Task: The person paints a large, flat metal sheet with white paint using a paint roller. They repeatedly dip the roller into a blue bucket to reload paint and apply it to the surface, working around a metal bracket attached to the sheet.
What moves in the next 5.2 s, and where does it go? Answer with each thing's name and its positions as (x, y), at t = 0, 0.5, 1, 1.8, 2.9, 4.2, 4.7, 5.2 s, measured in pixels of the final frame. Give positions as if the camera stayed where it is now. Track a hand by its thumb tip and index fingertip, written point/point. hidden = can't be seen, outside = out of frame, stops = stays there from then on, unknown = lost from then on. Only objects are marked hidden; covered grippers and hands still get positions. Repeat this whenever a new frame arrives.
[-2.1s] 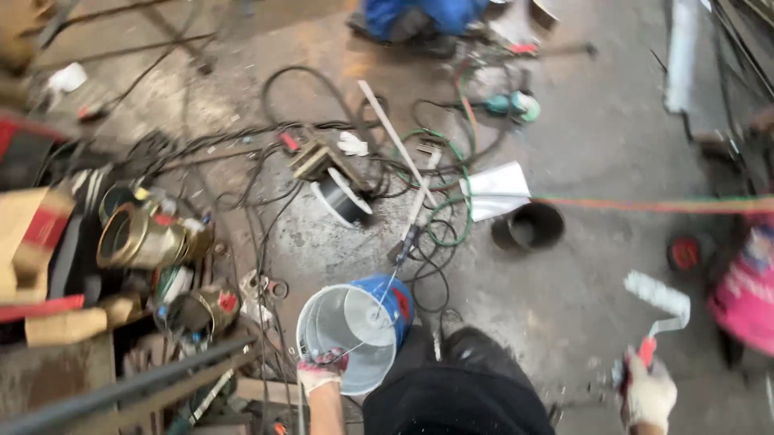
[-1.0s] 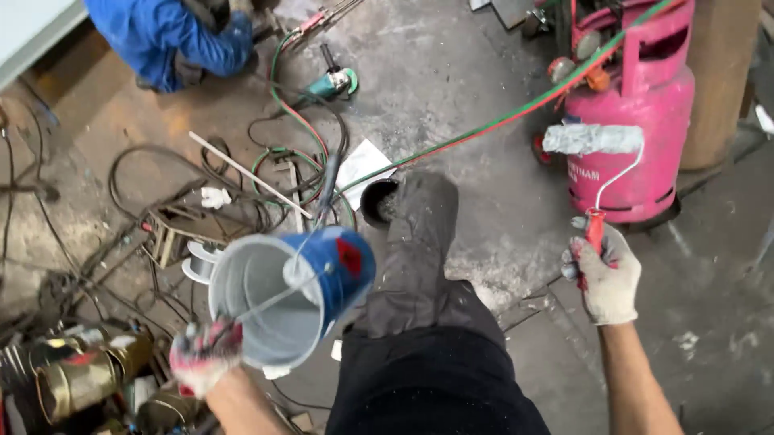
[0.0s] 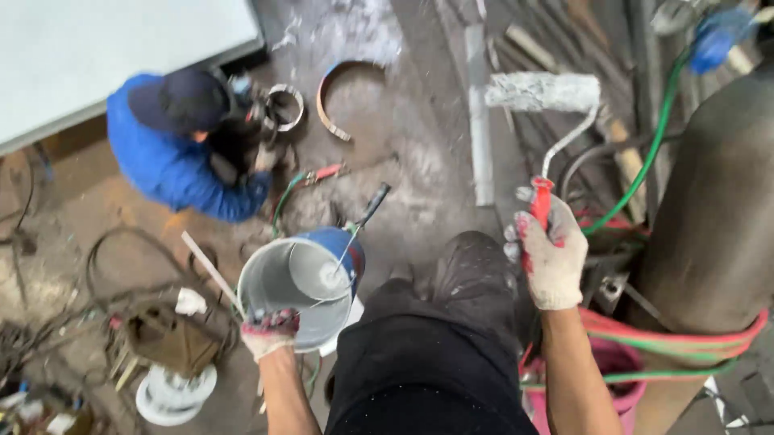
blue paint bucket: (302, 286) (343, 208) (362, 118) outside outside outside stops
small red-handled paint roller: (550, 151) outside outside outside outside outside outside outside
left hand: (253, 313)/(256, 320) (293, 206)/(297, 209) (326, 90)/(329, 83) outside outside outside outside outside
right hand: (522, 212)/(529, 188) outside outside outside outside outside outside outside

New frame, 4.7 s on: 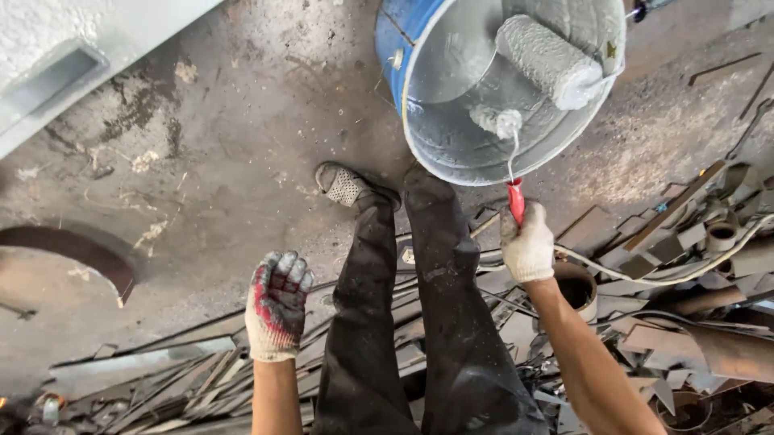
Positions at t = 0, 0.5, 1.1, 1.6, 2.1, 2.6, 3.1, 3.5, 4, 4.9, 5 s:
small red-handled paint roller: (510, 163) (521, 171) (500, 175) (520, 192) (541, 159) (533, 172) (530, 180) (556, 176) (570, 147) (590, 132) (603, 113)
left hand: (261, 267)/(273, 258) (262, 273)/(276, 260) (294, 236)/(312, 226) (300, 239)/(310, 232) (322, 229)/(337, 226) (347, 226)/(356, 219) (379, 226)/(384, 220) (384, 227)/(392, 218) (372, 225)/(379, 219) (318, 229)/(329, 217) (320, 224)/(332, 211)
right hand: (506, 214)/(522, 208) (518, 229)/(518, 222) (512, 233)/(510, 223) (533, 235)/(535, 211) (562, 231)/(567, 217) (558, 230)/(548, 236) (546, 232)/(539, 246) (577, 220)/(555, 227) (581, 207)/(599, 188) (612, 197)/(621, 161) (631, 192)/(639, 161)

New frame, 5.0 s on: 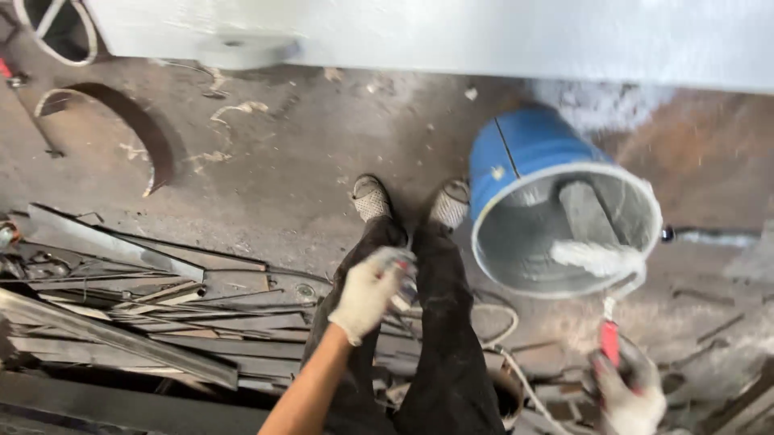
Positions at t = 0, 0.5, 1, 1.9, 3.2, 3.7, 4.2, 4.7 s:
small red-handled paint roller: (607, 297) (373, 26) outside outside (251, 33) (275, 47) (250, 58) (299, 46)
left hand: (398, 265)/(408, 258) (382, 196)/(386, 206) (352, 142)/(365, 150) (343, 129)/(357, 137) (344, 124)/(357, 130) (352, 129)/(365, 134) stops
right hand: (599, 358)/(614, 341) (416, 78)/(421, 47) (272, 10)/outside (326, 21)/outside (298, 29)/(273, 11) (336, 39)/(305, 18) (326, 43)/(296, 30) (356, 41)/(339, 25)

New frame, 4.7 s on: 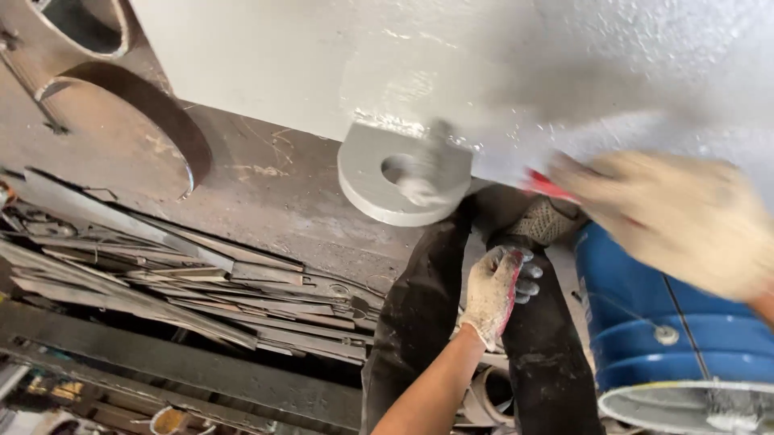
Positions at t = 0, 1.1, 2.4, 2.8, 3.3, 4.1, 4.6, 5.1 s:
small red-handled paint roller: (486, 169) (485, 150) (467, 152) (401, 101) (533, 142) (520, 194) (529, 223) (492, 230)
left hand: (516, 254)/(527, 259) (517, 251)/(528, 256) (516, 250)/(527, 256) (516, 259)/(527, 265) (517, 268)/(528, 273) (525, 295)/(530, 305) stops
right hand: (599, 210)/(563, 163) (557, 239)/(553, 191) (527, 256)/(529, 206) (467, 161)/(457, 123) (591, 206)/(592, 163) (582, 247)/(584, 210) (573, 268)/(576, 250) (558, 289)/(549, 252)

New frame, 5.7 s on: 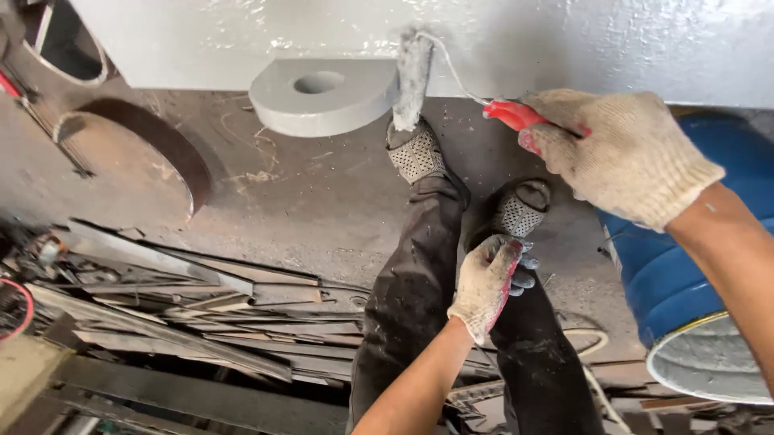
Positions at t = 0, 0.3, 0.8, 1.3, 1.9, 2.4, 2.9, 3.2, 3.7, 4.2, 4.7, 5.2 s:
small red-handled paint roller: (462, 92) (435, 124) (402, 107) (244, 82) (219, 83) (259, 88) (442, 85) (492, 89) (389, 205) (361, 135) (333, 137) (399, 140)
left hand: (516, 244)/(524, 253) (505, 236)/(519, 240) (478, 232)/(495, 235) (420, 223)/(438, 223) (391, 222)/(409, 222) (424, 236)/(442, 239) (454, 248)/(472, 242) (466, 270)/(481, 273) (463, 299)/(474, 299) (449, 304)/(461, 308) (456, 306)/(466, 311) (469, 313)/(478, 318)
right hand: (524, 139)/(524, 110) (518, 185)/(514, 144) (482, 193)/(489, 154) (258, 109)/(306, 95) (226, 107)/(279, 125) (274, 121)/(332, 141) (498, 158)/(525, 132) (559, 151)/(553, 157) (441, 244)/(442, 208) (409, 167)/(402, 143) (394, 165)/(407, 148) (448, 175)/(470, 161)

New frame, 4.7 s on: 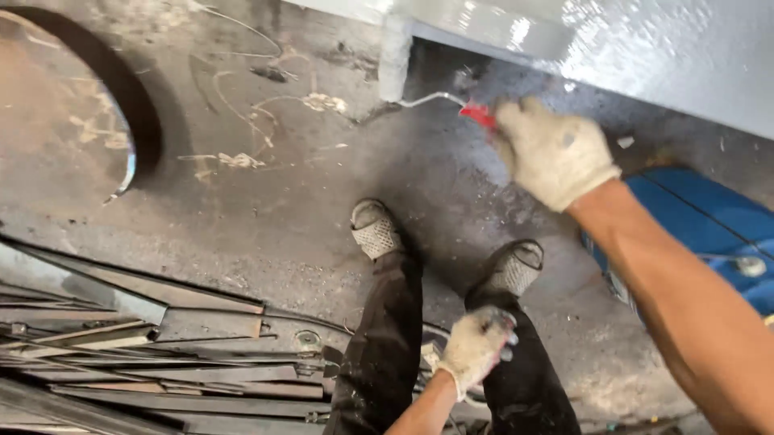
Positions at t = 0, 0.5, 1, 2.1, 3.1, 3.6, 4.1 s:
small red-handled paint roller: (429, 97) (507, 116) (545, 165) (567, 94) (465, 50) (569, 84) (664, 145)
left hand: (508, 320)/(513, 327) (522, 328)/(527, 335) (529, 322)/(531, 329) (536, 312)/(536, 324) (536, 307)/(539, 319) (527, 307)/(533, 314) (538, 311)/(539, 319)
right hand: (508, 138)/(520, 124) (564, 159)/(588, 148) (599, 224)/(623, 195) (618, 167)/(602, 158) (530, 104)/(515, 84) (633, 141)/(617, 128) (720, 218)/(695, 204)

